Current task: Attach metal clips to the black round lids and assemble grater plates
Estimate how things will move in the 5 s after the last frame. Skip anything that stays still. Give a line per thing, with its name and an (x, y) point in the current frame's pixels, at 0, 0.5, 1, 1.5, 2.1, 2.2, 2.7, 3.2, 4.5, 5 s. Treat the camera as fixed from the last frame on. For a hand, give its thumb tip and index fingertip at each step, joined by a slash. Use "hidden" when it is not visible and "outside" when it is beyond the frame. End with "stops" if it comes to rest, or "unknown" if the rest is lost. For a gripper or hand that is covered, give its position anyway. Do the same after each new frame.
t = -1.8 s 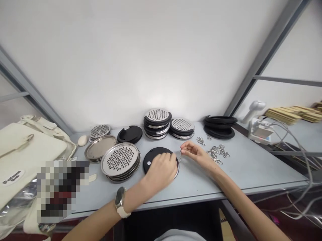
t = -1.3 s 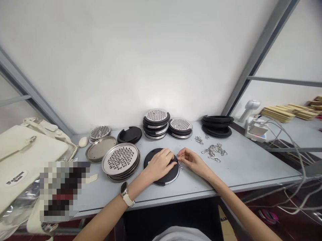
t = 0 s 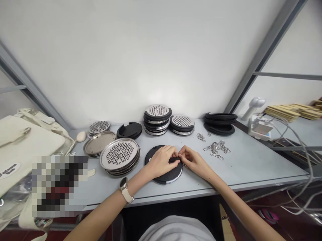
right hand: (179, 155)/(181, 158) (181, 159)/(181, 158) (182, 161)/(181, 158) stops

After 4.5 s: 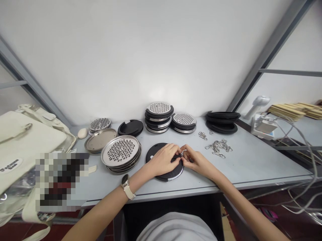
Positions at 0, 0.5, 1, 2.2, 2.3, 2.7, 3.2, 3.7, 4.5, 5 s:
right hand: (181, 159)/(181, 156) (181, 159)/(182, 157) (182, 156)/(182, 155) (185, 150)/(185, 153) (183, 152)/(184, 154) (182, 154)/(181, 153) (181, 157)/(182, 157) (182, 159)/(183, 157) (182, 158)/(184, 157) (183, 153)/(182, 155)

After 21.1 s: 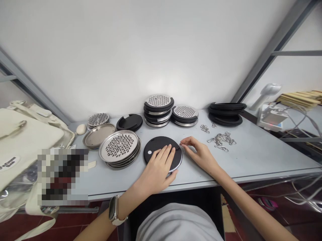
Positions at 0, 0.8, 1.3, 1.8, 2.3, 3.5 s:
right hand: (184, 146)/(182, 144) (181, 147)/(180, 148) (180, 146)/(176, 147) (178, 144)/(179, 147) stops

